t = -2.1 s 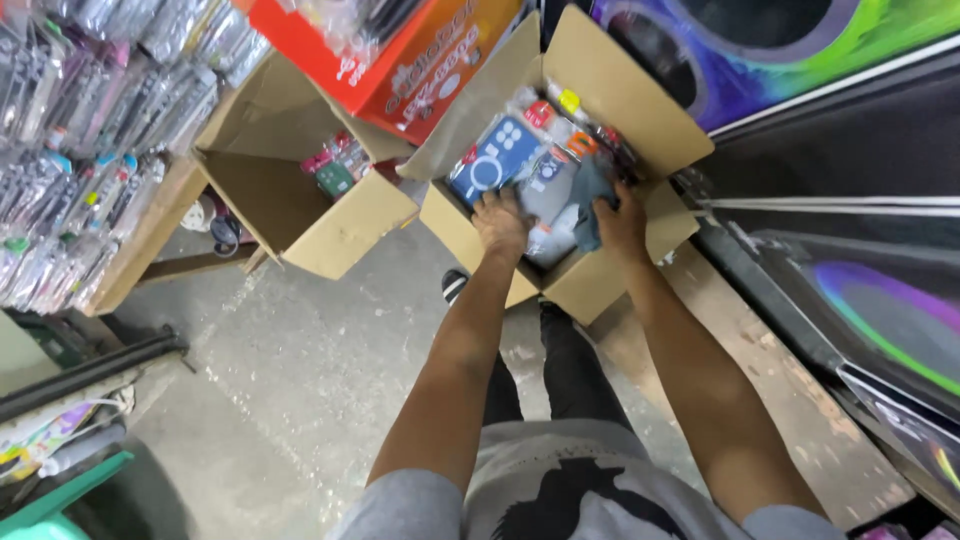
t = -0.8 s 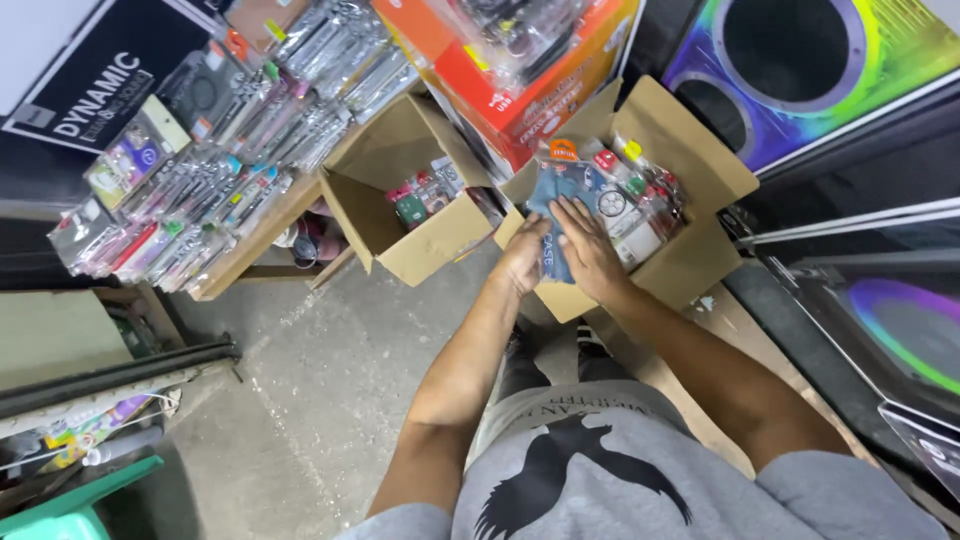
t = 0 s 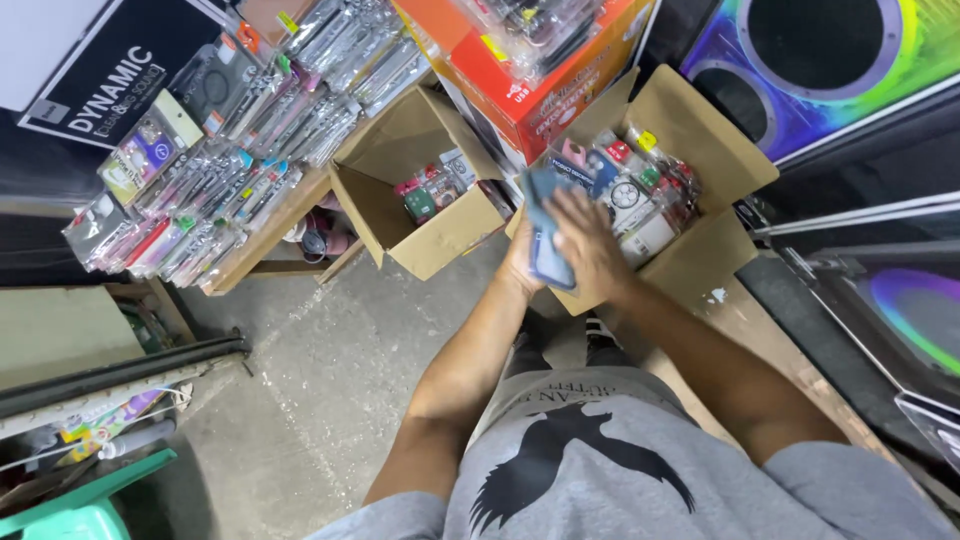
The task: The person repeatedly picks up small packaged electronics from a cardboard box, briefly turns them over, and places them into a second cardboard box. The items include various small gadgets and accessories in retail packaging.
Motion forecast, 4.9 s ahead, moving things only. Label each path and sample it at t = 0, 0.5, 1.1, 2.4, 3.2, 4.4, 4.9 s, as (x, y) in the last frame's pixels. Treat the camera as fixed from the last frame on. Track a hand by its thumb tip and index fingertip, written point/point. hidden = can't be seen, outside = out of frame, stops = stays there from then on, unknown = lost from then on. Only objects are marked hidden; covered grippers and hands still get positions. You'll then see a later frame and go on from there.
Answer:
blue-grey wiping cloth: (540, 195) (625, 199) (616, 205) (616, 205) (610, 213) (574, 192) (615, 189)
grey phone case in packet with orange tab: (549, 243) (549, 245) (462, 239) (423, 186) stops
packaged blue phone case with white ring: (590, 171) (590, 171) (590, 171) (590, 171) (572, 185) (580, 242) (578, 227)
left hand: (541, 196)/(572, 211) (534, 218)/(540, 228) (431, 263)/(426, 254) (517, 223)/(520, 212) (571, 224)/(542, 193) (569, 235)/(571, 228) (563, 240)/(532, 210)
right hand: (558, 231)/(544, 197) (573, 215)/(581, 202) (447, 236)/(450, 220) (561, 218)/(555, 206) (623, 226)/(617, 213) (583, 236)/(563, 206) (617, 191)/(620, 175)

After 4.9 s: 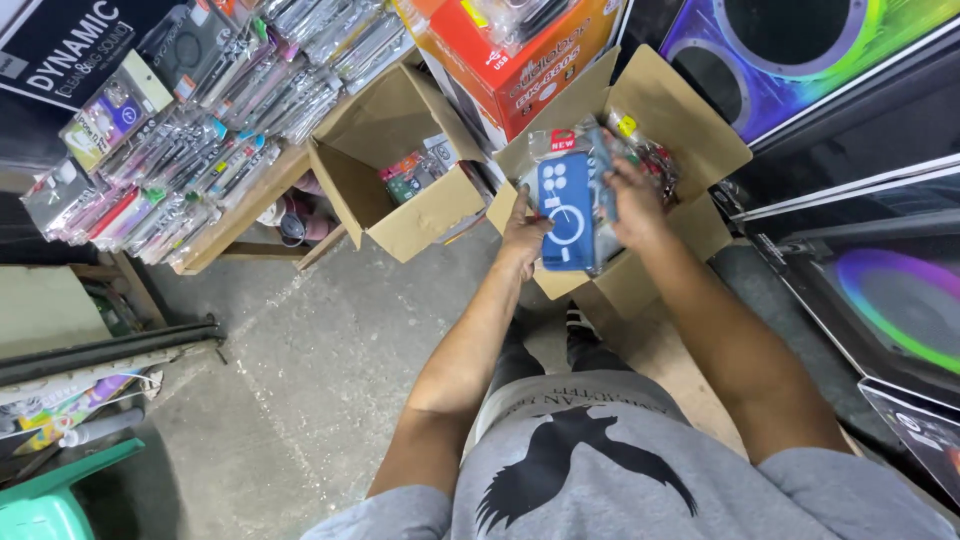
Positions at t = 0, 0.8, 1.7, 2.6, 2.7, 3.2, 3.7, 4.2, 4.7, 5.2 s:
blue-grey wiping cloth: (603, 172) (566, 140) (607, 176) (607, 176) (607, 176) (607, 176) (593, 181) (592, 188) (573, 223) (555, 156)
packaged blue phone case with white ring: (566, 207) (557, 203) (493, 189) (402, 130) (418, 155) stops
packaged white case with handwritten Realme label: hidden hidden hidden hidden hidden hidden hidden (579, 240) (575, 199) (560, 229)
left hand: (551, 220)/(521, 190) (528, 173)/(577, 193) (464, 210)/(443, 201) (384, 172)/(372, 164) (391, 181)/(383, 176) (463, 212)/(465, 204) (552, 231)/(561, 224) (573, 249)/(560, 234) (557, 221)/(563, 212) (550, 227)/(551, 210)
right hand: (605, 171)/(609, 156) (582, 171)/(562, 152) (514, 230)/(513, 207) (408, 139)/(415, 121) (441, 147)/(452, 130) (499, 207)/(494, 190) (576, 209)/(586, 182) (595, 204)/(594, 188) (574, 260)/(562, 227) (554, 194)/(541, 165)

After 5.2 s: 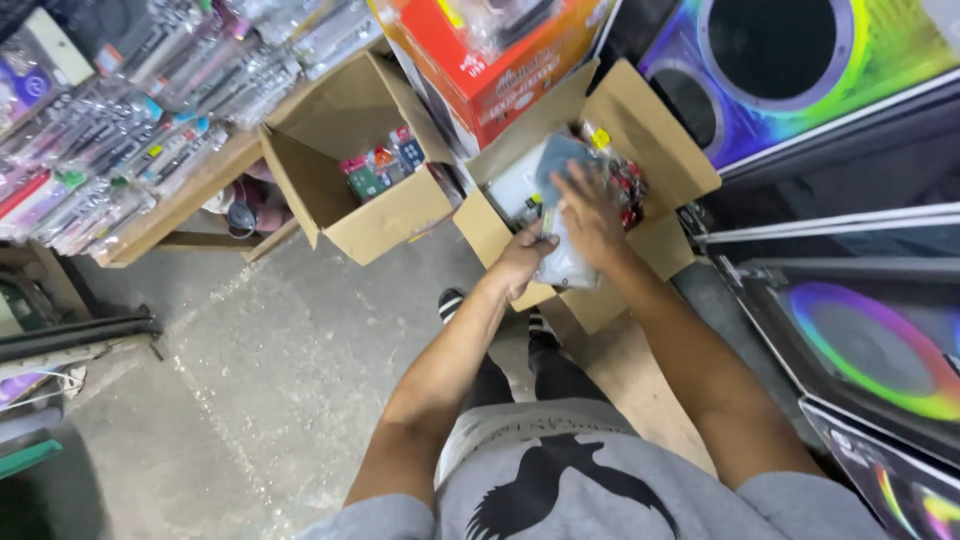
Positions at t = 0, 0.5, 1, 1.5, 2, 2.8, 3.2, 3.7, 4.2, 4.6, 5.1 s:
blue-grey wiping cloth: (561, 162) (578, 177) (538, 154) (600, 186) (600, 186) (600, 186) (600, 186) (600, 186) (576, 185) (580, 186) (608, 189)
packaged white case with handwritten Realme label: (567, 240) (554, 205) (540, 238) (537, 238) (444, 214) (375, 169) (360, 138) (380, 161) stops
packaged white case with yellow sticker: (518, 183) (518, 183) (518, 183) (518, 183) (518, 183) (518, 183) (518, 183) (518, 183) (518, 183) (540, 160) (545, 149)
left hand: (558, 239)/(558, 220) (552, 214)/(544, 193) (517, 210)/(548, 219) (536, 256)/(520, 232) (417, 238)/(416, 233) (350, 175)/(360, 173) (333, 163)/(325, 156) (400, 192)/(399, 181) (516, 215)/(525, 202) (529, 203)/(507, 170) (535, 181)/(524, 171)
right hand: (564, 205)/(552, 174) (572, 190)/(582, 162) (546, 187)/(541, 160) (542, 219)/(537, 226) (447, 197)/(452, 185) (392, 172)/(382, 150) (369, 143)/(362, 119) (418, 177)/(415, 163) (562, 199)/(564, 175) (579, 210)/(577, 192) (619, 193)/(622, 184)

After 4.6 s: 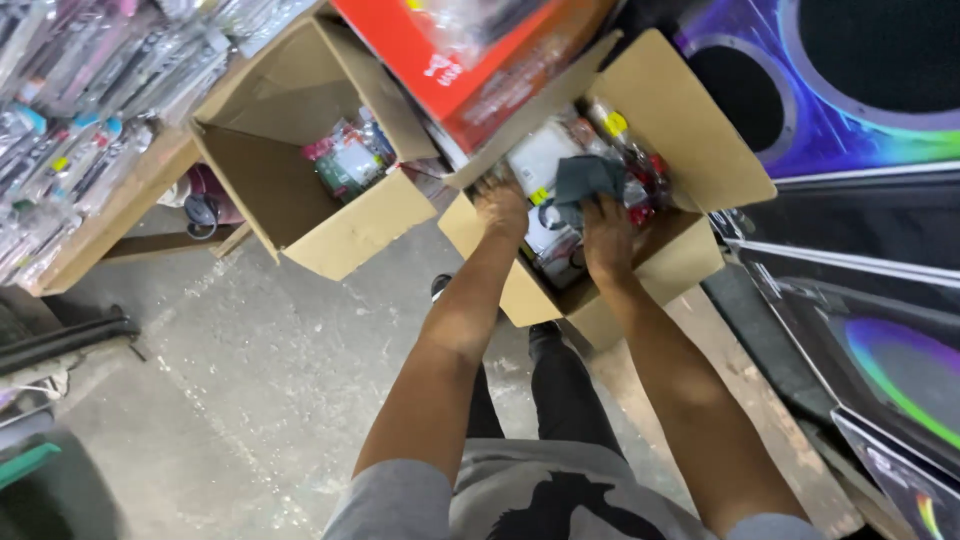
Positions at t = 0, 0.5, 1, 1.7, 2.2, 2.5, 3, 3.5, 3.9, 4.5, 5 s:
blue-grey wiping cloth: (585, 183) (618, 193) (564, 180) (588, 174) (530, 159) (583, 161) (575, 186) (575, 186) (575, 186) (575, 186) (575, 175)
packaged white case with yellow sticker: (540, 160) (544, 157) (550, 226) (563, 242) (544, 259) (535, 239) (473, 232) (369, 169) (351, 145) stops
left hand: (528, 204)/(501, 167) (535, 190)/(522, 177) (561, 226)/(558, 204) (559, 272)/(524, 224) (531, 238)/(564, 245) (513, 241)/(545, 243) (445, 269)/(425, 250) (323, 218)/(318, 201) (321, 192)/(314, 179) (439, 217)/(441, 194) (536, 209)/(535, 208)
right hand: (586, 221)/(583, 202) (633, 211)/(637, 198) (566, 242)/(562, 217) (601, 215)/(603, 189) (560, 217)/(545, 180) (593, 184)/(583, 166) (456, 239)/(456, 234) (356, 199)/(357, 173) (368, 161)/(374, 133) (506, 201)/(507, 187) (582, 198)/(586, 170)

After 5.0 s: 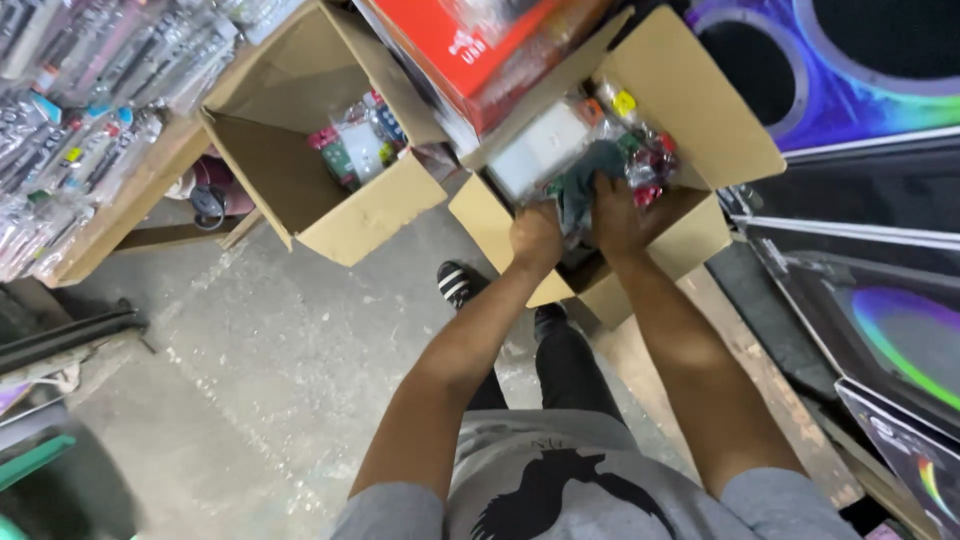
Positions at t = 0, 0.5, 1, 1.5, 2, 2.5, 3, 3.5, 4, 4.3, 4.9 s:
blue-grey wiping cloth: (586, 180) (642, 213) (567, 211) (575, 163) (567, 243) (560, 161) (598, 190) stops
packaged white case with black ring: hidden (567, 204) (568, 243) (576, 230) (548, 229) (549, 241) (543, 260) (404, 215) (331, 150) (341, 169) (341, 169)
left hand: (550, 215)/(548, 213) (555, 222)/(541, 201) (573, 235)/(564, 216) (564, 249)/(556, 212) (551, 222)/(551, 215) (533, 230)/(567, 244) (526, 271)/(524, 253) (370, 244)/(366, 234) (315, 199)/(308, 183) (331, 214)/(325, 199) (515, 215)/(524, 198)
right hand: (594, 203)/(597, 176) (655, 214)/(662, 216) (588, 237)/(582, 199) (591, 191)/(588, 162) (578, 252)/(576, 251) (577, 193)/(576, 179) (543, 256)/(540, 235) (412, 237)/(409, 217) (351, 170)/(354, 139) (385, 199)/(381, 177) (545, 210)/(537, 193)

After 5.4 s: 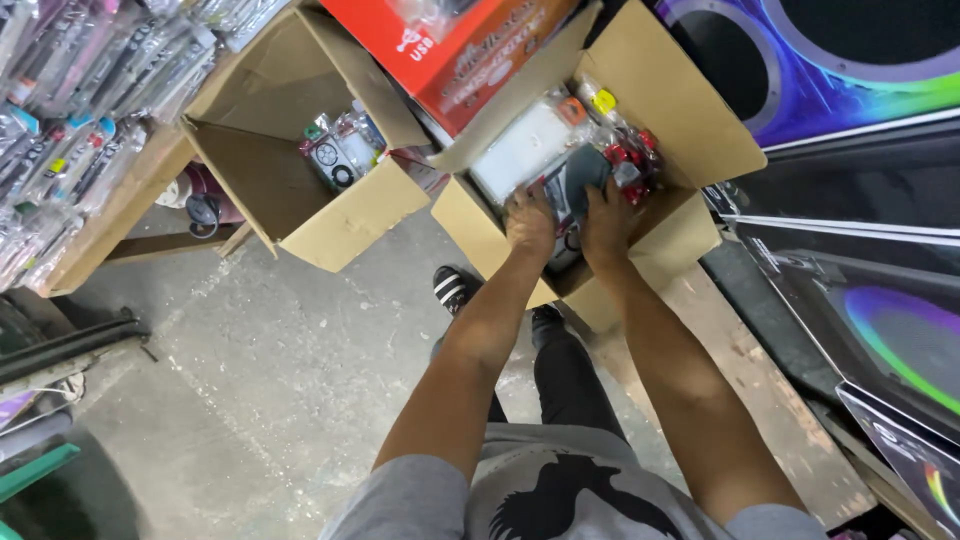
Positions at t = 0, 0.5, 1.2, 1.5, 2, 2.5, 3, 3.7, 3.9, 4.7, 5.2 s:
blue-grey wiping cloth: (582, 180) (617, 191) (531, 197) (586, 150) (514, 283) (498, 287) (575, 164) (567, 180) stops
packaged black-edged case with red tab: (555, 195) (567, 169) (560, 232) (558, 242) (532, 258) (506, 241) (510, 278) (405, 237) (378, 200) (320, 174) (320, 174)
left hand: (540, 203)/(537, 190) (548, 198)/(540, 188) (537, 244)/(543, 228) (538, 252)/(539, 227) (511, 249)/(541, 238) (469, 227)/(510, 229) (491, 247)/(518, 243) (399, 259)/(387, 247) (368, 216)/(363, 212) (346, 214)/(340, 201) (486, 234)/(495, 219)
right hand: (584, 214)/(588, 188) (618, 204)/(633, 169) (550, 236)/(529, 204) (599, 183)/(593, 161) (523, 305)/(508, 267) (504, 308)/(491, 266) (563, 212)/(558, 184) (410, 217)/(412, 217) (386, 214)/(393, 188) (381, 195)/(377, 181) (547, 211)/(542, 192)

